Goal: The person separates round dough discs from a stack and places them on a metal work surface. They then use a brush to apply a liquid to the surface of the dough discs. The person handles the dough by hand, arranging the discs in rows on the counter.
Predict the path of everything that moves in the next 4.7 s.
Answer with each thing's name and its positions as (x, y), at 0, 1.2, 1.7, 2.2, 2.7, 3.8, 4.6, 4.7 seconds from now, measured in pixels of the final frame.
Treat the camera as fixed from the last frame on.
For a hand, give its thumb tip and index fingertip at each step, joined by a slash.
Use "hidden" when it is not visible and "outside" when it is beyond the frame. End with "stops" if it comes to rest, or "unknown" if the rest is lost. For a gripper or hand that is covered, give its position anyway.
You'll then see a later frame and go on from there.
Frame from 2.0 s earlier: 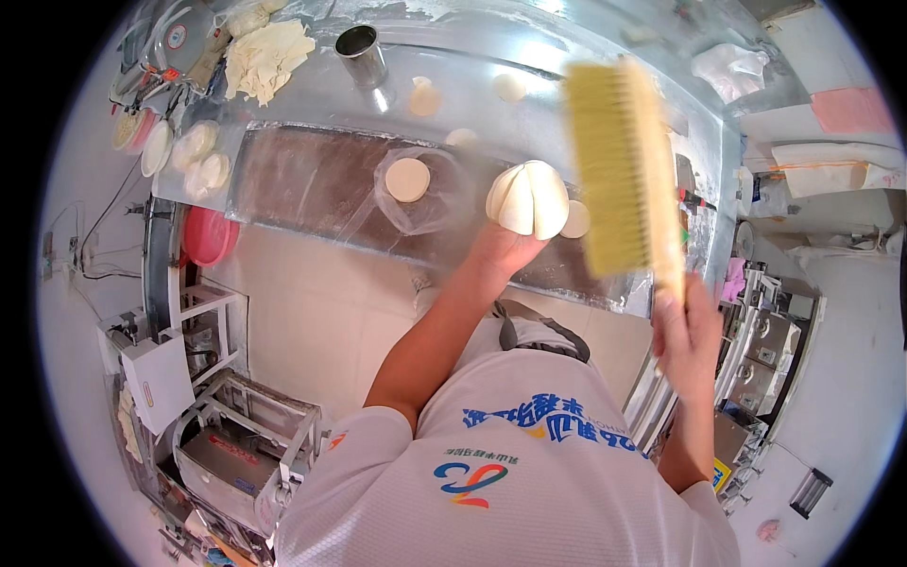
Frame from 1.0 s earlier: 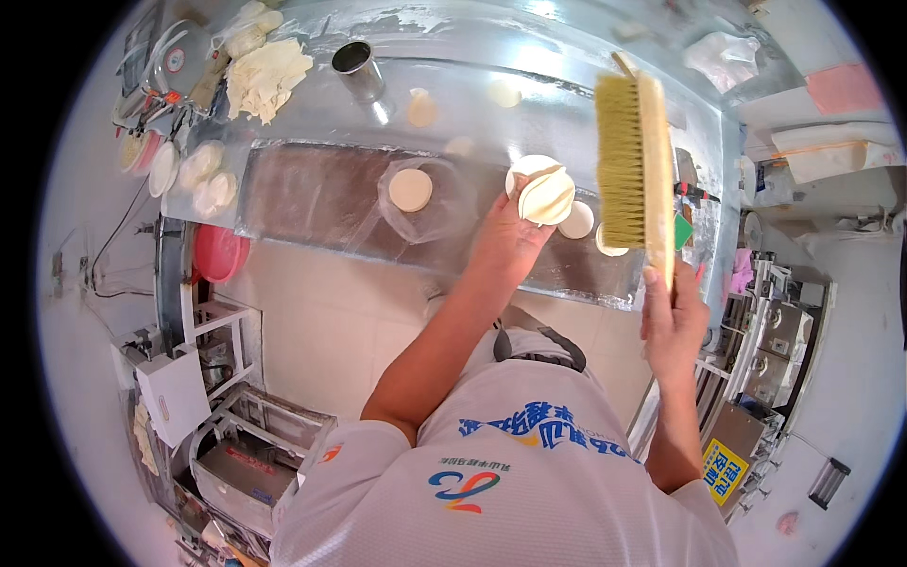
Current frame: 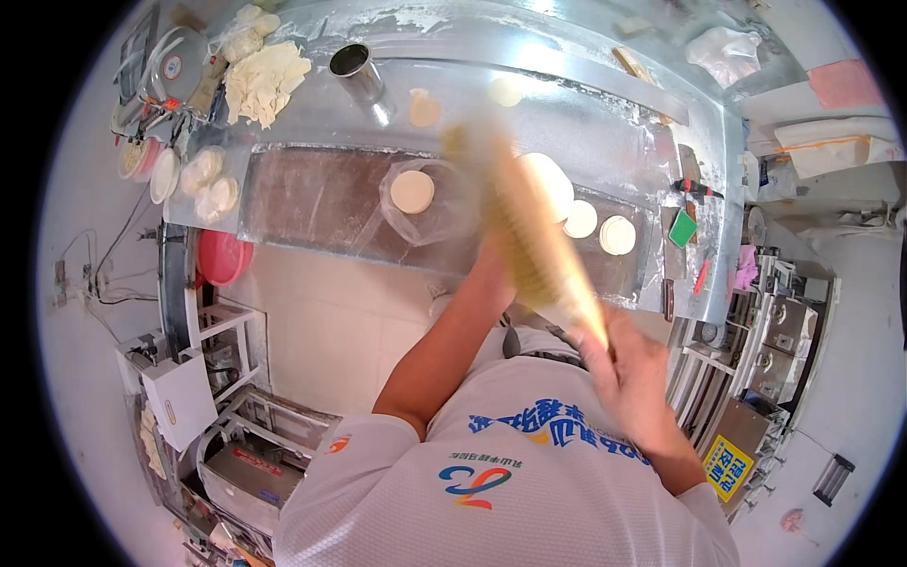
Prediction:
wooden brush with yellow bristles: (536, 234) (578, 183) (587, 169) (557, 155) (509, 148) (572, 117) (589, 147) (587, 146)
stack of round dough discs: (546, 189) (507, 188) (494, 184) (460, 178) (446, 164) (430, 149) (437, 243) (436, 246)
left hand: (538, 197)/(544, 173) (518, 190)/(529, 169) (490, 192)/(495, 177) (459, 161)/(476, 148) (449, 162)/(481, 142) (419, 144)/(442, 129) (440, 234)/(428, 231) (440, 239)/(428, 236)
right hand: (596, 324)/(610, 294) (611, 285)/(625, 258) (613, 268)/(619, 251) (574, 264)/(584, 246) (535, 243)/(548, 223) (548, 226)/(569, 206) (609, 176)/(608, 182) (608, 175)/(608, 180)

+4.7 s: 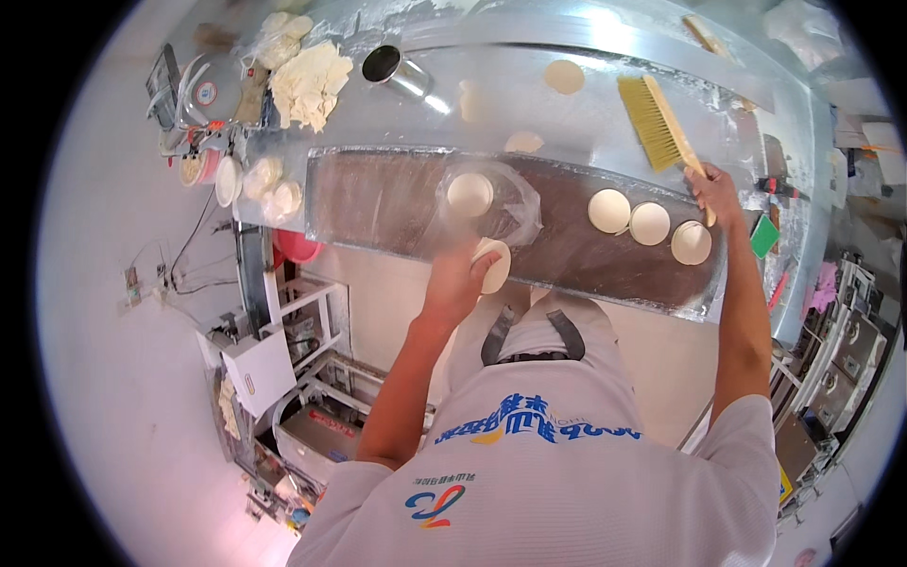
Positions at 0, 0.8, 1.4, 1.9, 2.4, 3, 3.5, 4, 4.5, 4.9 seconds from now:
stack of round dough discs: (489, 265) (478, 212) (468, 191) (469, 200) stops
stack of round dough discs: (609, 210) (609, 210) (609, 210) (609, 210) (607, 210) (566, 289) (587, 218) (608, 204) (619, 227) (652, 207)
left hand: (495, 255)/(485, 250) (478, 207)/(482, 211) (469, 204)/(467, 221) (459, 214)/(458, 228) (552, 281)/(551, 290) (559, 294)/(561, 293) (586, 216)/(585, 208) (609, 212)/(604, 204) (617, 225)/(605, 217) (568, 232)/(575, 232)
right hand: (687, 171)/(688, 175) (489, 207)/(492, 198) (485, 186)/(482, 167) (502, 220)/(495, 193) (608, 208)/(616, 188) (578, 275)/(577, 269) (653, 252)/(648, 249) (681, 239)/(674, 233) (653, 225)/(634, 210) (668, 209)/(660, 195)

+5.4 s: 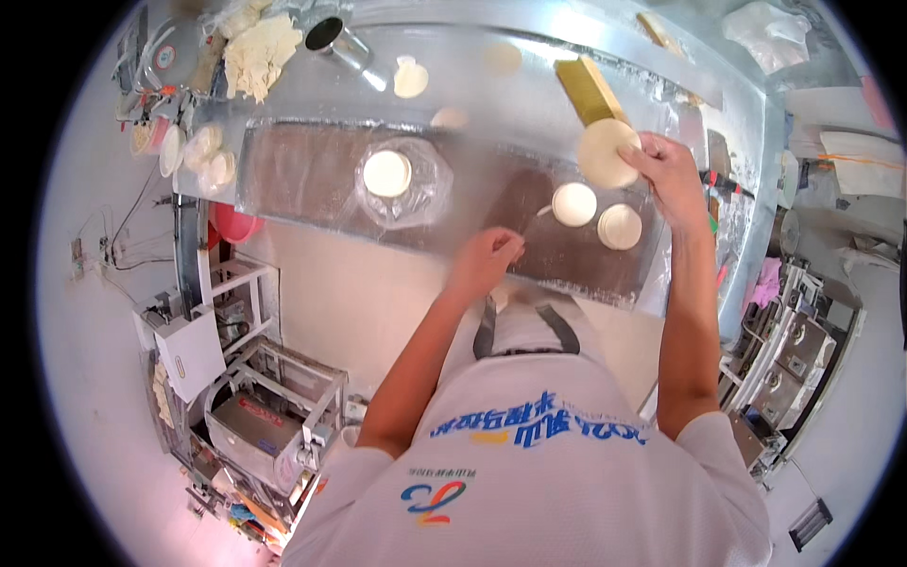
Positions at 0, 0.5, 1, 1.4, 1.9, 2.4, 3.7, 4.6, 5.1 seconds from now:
stack of round dough discs: (609, 153) (626, 167) (608, 201) (595, 212) (629, 205) (578, 239) (543, 216) (508, 238) (509, 243)
left hand: (519, 236)/(522, 240) (565, 238)/(566, 245) (571, 162)/(621, 169) (586, 199)/(589, 194) (520, 185)/(544, 196) (538, 134)/(587, 154) (533, 242)/(534, 213) (498, 257)/(504, 228) (471, 236)/(499, 229)
right hand: (625, 152)/(620, 147) (641, 160)/(633, 153) (618, 194)/(617, 186) (617, 196)/(612, 191) (631, 192)/(624, 179) (584, 226)/(582, 210) (567, 230)/(571, 196) (542, 258)/(546, 248) (542, 272)/(527, 254)

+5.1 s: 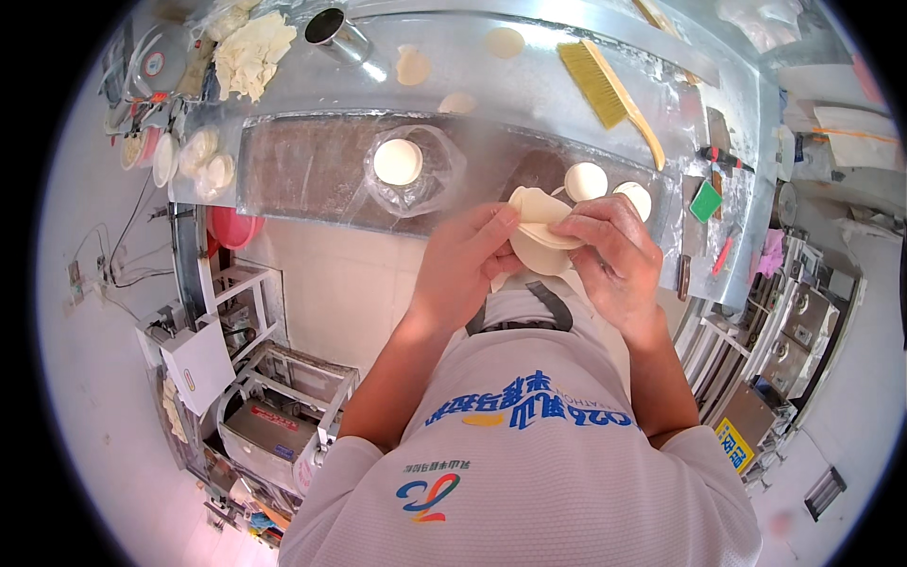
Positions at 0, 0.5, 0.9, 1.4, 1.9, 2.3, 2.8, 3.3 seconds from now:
stack of round dough discs: (543, 220) (585, 208) (569, 247) (564, 174) (544, 195) (531, 203) (417, 186) (449, 179)
single round dough disc: (539, 254) (482, 100) (495, 111) stops
left hand: (507, 214)/(530, 206) (479, 96)/(472, 93) (475, 135)/(488, 137) (487, 172)/(510, 167) (514, 212)/(524, 173) (518, 212)/(525, 180) (407, 193)/(411, 186) (441, 180)/(455, 197)
right hand: (576, 247)/(565, 228) (604, 224)/(599, 206) (592, 220)/(587, 206) (582, 149)/(588, 150) (568, 173)/(573, 169) (549, 180)/(557, 171) (425, 173)/(424, 163) (453, 165)/(452, 158)

